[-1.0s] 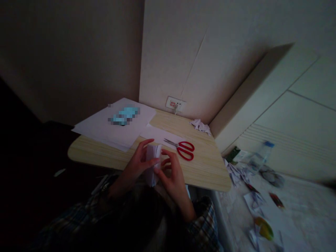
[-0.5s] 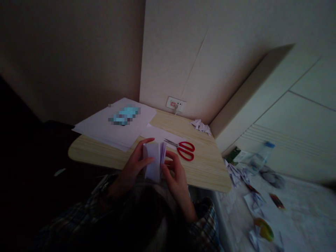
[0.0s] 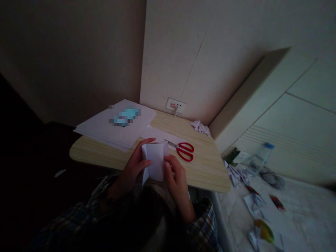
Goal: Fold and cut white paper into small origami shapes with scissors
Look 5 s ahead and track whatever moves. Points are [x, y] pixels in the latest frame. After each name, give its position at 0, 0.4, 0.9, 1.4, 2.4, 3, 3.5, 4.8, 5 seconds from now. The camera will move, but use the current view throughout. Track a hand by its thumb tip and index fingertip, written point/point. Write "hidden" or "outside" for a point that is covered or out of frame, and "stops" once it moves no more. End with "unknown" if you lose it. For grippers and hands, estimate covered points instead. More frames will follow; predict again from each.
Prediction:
creased white paper sheet: [155, 160] [154, 155] [157, 159] [165, 153] [162, 163] [162, 160] [158, 151] stops
left hand: [153, 160]/[153, 140] [147, 157]/[154, 141] [152, 156]/[163, 146] [157, 156]/[163, 142] [150, 147]/[156, 148] [156, 153]/[156, 143] [148, 149]/[147, 141] [139, 141]/[135, 139] [139, 141]/[137, 138]
right hand: [164, 163]/[158, 160] [164, 162]/[157, 162] [168, 163]/[161, 156] [175, 164]/[165, 160] [173, 160]/[174, 155] [183, 157]/[169, 154] [167, 165]/[167, 158] [190, 158]/[191, 156] [190, 158]/[190, 157]

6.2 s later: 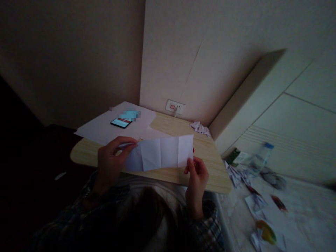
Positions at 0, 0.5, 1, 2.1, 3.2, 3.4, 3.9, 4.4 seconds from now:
creased white paper sheet: [160, 153] [160, 153] [159, 152] [167, 162] [158, 154] [160, 152] [162, 154] [164, 152]
left hand: [136, 143]/[137, 143] [136, 143]/[137, 142] [136, 143]/[135, 139] [144, 148]/[143, 144] [152, 138]/[150, 143] [152, 138]/[149, 142] [155, 141]/[153, 141] [158, 145]/[156, 136]
right hand: [190, 159]/[189, 160] [189, 159]/[189, 160] [191, 160]/[190, 164] [188, 163]/[187, 162] [185, 160]/[178, 156] [172, 164]/[170, 164] [174, 161]/[173, 166] [178, 158]/[177, 164]

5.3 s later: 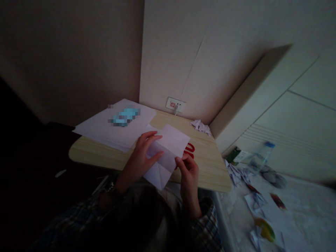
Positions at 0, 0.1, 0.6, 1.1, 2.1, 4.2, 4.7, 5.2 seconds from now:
creased white paper sheet: [165, 155] [165, 158] [169, 157] [168, 157] [168, 154] [162, 151] [159, 148] [156, 150]
left hand: [161, 150]/[162, 138] [163, 152]/[163, 138] [166, 155]/[167, 141] [168, 156]/[165, 137] [174, 169]/[167, 137] unknown
right hand: [176, 157]/[179, 165] [176, 158]/[180, 164] [178, 157]/[182, 164] [177, 160]/[175, 152] [174, 159]/[167, 148] [187, 157]/[187, 162] stops

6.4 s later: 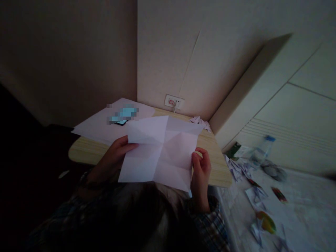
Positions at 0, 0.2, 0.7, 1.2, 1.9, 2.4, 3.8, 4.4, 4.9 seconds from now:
creased white paper sheet: [162, 150] [163, 152] [164, 153] [165, 161] [161, 166] [160, 162] [156, 140] [169, 149] [173, 148]
left hand: [143, 145]/[142, 143] [146, 146]/[146, 142] [143, 148]/[142, 149] [137, 148]/[134, 152] [132, 143]/[127, 147] [143, 149]/[141, 132] [152, 146]/[149, 134] [163, 152]/[164, 140] [158, 147]/[151, 144]
right hand: [194, 153]/[195, 152] [190, 153]/[193, 151] [192, 154]/[194, 153] [197, 160]/[193, 155] [195, 159]/[190, 160] [196, 163]/[189, 161] [176, 158]/[171, 159] [172, 150]/[178, 141] [179, 148]/[183, 143]

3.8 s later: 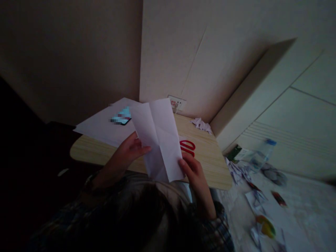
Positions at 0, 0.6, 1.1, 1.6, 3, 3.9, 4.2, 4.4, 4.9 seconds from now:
creased white paper sheet: [159, 141] [171, 150] [175, 150] [171, 149] [165, 149] [164, 151] [160, 154] [155, 151] [161, 149]
left hand: [154, 147]/[151, 134] [165, 153]/[166, 142] [161, 149]/[153, 145] [156, 148]/[149, 150] [156, 145]/[150, 141] [147, 136]/[154, 144] [156, 144]/[158, 143] [151, 142]/[150, 139] [146, 138]/[144, 135]
right hand: [178, 159]/[173, 160] [174, 152]/[180, 142] [181, 149]/[185, 145] [174, 153]/[178, 147] [180, 153]/[177, 161] [178, 153]/[173, 155] [176, 153]/[174, 148] [173, 156]/[180, 141] [181, 157]/[180, 151]

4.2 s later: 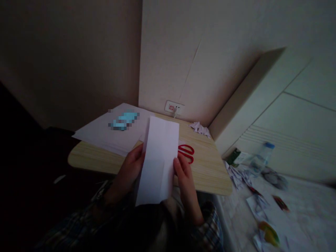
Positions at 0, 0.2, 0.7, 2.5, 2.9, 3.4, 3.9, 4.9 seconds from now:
creased white paper sheet: [159, 160] [153, 157] [159, 155] [155, 155] [153, 151] [151, 149] [151, 149] [164, 150]
left hand: [155, 150]/[156, 149] [149, 147]/[149, 145] [145, 144]/[143, 140] [145, 142]/[151, 141] [153, 149]/[151, 142] [153, 150]/[150, 146] [153, 149]/[150, 146] [154, 152]/[148, 141]
right hand: [175, 158]/[172, 153] [171, 162]/[178, 145] [180, 162]/[179, 156] [171, 171]/[163, 146] [163, 167]/[174, 142] [166, 165]/[166, 160] [165, 166]/[165, 163] [177, 160]/[175, 155]

